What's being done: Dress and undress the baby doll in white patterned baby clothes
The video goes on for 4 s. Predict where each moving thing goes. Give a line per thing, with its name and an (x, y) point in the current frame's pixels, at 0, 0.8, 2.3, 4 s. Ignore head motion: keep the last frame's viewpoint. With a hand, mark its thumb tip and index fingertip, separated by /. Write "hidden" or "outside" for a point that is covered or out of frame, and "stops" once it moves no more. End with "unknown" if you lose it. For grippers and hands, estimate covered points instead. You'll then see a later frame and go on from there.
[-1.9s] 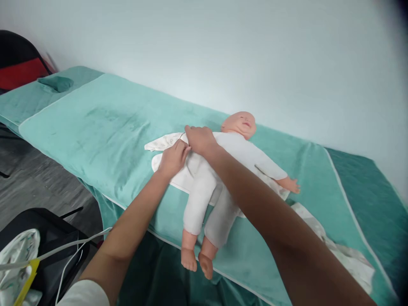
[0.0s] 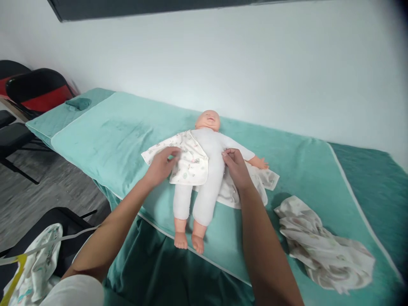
baby doll: (210, 162) (210, 162) (210, 162) (188, 145)
white patterned baby shirt: (191, 162) (186, 158) (197, 157) (220, 179)
left hand: (176, 158)/(181, 151) (167, 170)/(171, 160) (177, 188)/(180, 187) (224, 142)/(233, 143)
right hand: (222, 153)/(225, 155) (225, 151)/(226, 155) (215, 136)/(214, 132) (206, 160)/(204, 154)

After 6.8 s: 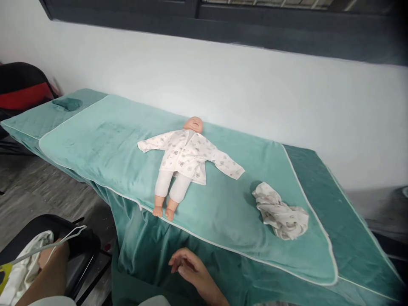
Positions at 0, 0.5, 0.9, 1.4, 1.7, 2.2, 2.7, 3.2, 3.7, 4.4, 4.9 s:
baby doll: (182, 158) (182, 158) (182, 158) (184, 158) (190, 153) (193, 153) (193, 153) (193, 153) (197, 156) (200, 153) (200, 153)
white patterned baby shirt: (186, 154) (186, 154) (186, 154) (187, 151) (193, 145) (195, 146) (194, 147) (197, 149) stops
white patterned baby pants: (281, 213) (281, 213) (281, 213) (281, 213) (281, 213) (281, 213) (281, 213) (281, 213) (236, 212) (192, 211) (198, 178)
right hand: (179, 268)/(173, 261) (169, 278)/(165, 270) (196, 259)/(191, 252) (202, 153)/(202, 159) (206, 147)/(207, 146) (246, 156)/(240, 156) (201, 166)/(206, 158) (233, 198)/(234, 190) (240, 213)/(237, 204) (207, 204)/(200, 196) (262, 195)/(286, 187)

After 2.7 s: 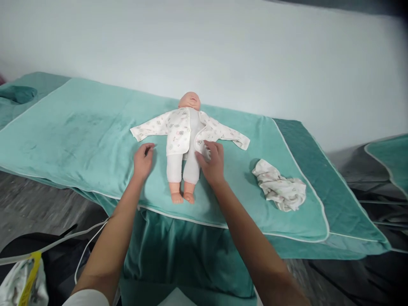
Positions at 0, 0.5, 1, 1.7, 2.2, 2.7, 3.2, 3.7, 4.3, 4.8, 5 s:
baby doll: (187, 139) (187, 139) (195, 142) (235, 137) stops
white patterned baby pants: (280, 186) (280, 186) (245, 197) (201, 208) (213, 174) (201, 186) (235, 200) hidden (224, 281) (222, 251) (210, 225)
left hand: (152, 148)/(154, 145) (160, 185)/(163, 177) (196, 198)/(191, 179) (175, 209)/(177, 198) (149, 150)/(163, 146) (196, 137)/(229, 153) (214, 200)/(215, 183) unknown
right hand: (199, 153)/(203, 143) (237, 182)/(236, 173) (250, 198)/(243, 188) (216, 197)/(207, 188) (295, 182)/(324, 167) (176, 202)/(188, 174) (256, 156)/(250, 129) unknown

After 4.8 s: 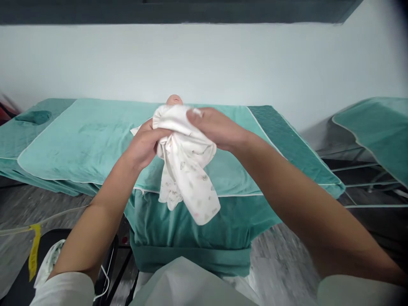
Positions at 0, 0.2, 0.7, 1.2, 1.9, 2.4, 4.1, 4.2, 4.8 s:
baby doll: (174, 101) (174, 101) (174, 101) (174, 101) (174, 101) (174, 101) (181, 122) stops
white patterned baby pants: (184, 157) (178, 149) (173, 148) (182, 145) (182, 175) (186, 182) (187, 145) (187, 144) (181, 149)
left hand: (178, 129)/(178, 125) (178, 123)/(181, 122) (180, 121)/(180, 119) (175, 130)/(177, 117) (189, 158)/(191, 156) (189, 168)/(188, 166) (183, 136)/(184, 131) (180, 132)/(182, 127) (176, 138)/(175, 135)
right hand: (179, 111)/(180, 127) (175, 132)/(176, 130) (174, 147)/(176, 149) (192, 110)/(179, 118) (190, 169)/(188, 167) (192, 169)/(188, 167) (196, 130)/(192, 134) (197, 126)/(193, 129) (178, 140)/(184, 140)

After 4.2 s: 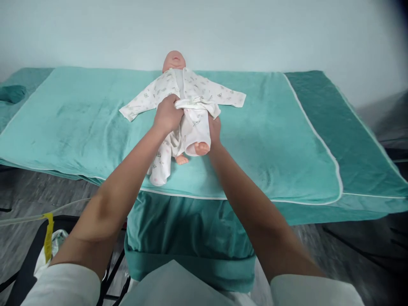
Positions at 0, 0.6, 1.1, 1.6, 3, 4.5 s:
white patterned baby pants: (188, 132) (179, 142) (182, 135) (177, 140) (177, 142) (183, 136)
left hand: (178, 115)/(181, 109) (172, 125)/(171, 119) (175, 128)/(174, 123) (169, 118)/(164, 124) (160, 121)/(161, 129) (188, 123)/(181, 126)
right hand: (204, 106)/(198, 110) (174, 129)/(183, 128) (179, 96)/(188, 104) (165, 125)/(175, 119) (181, 130)/(179, 127) (182, 112)/(185, 112)

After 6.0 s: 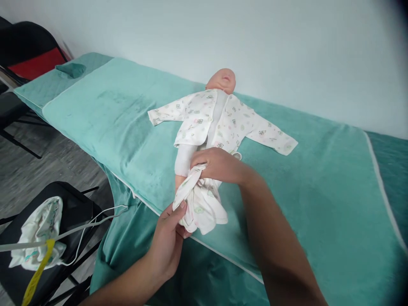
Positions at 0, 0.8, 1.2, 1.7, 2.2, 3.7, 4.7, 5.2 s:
white patterned baby pants: (201, 201) (194, 192) (189, 181) (189, 174) (190, 172) (188, 177) (191, 168) (189, 170)
left hand: (187, 201)/(192, 208) (179, 200)/(177, 196) (175, 176)/(172, 169) (173, 157)/(172, 153) (177, 146)/(173, 147) (166, 164)/(165, 168) (170, 144)/(169, 155) (168, 148)/(164, 159)
right hand: (195, 174)/(193, 176) (193, 167)/(194, 170) (192, 164)/(194, 165) (199, 160)/(198, 157) (191, 152)/(199, 154) (195, 157)/(197, 154) (197, 153)/(200, 152) (185, 170)/(190, 158)

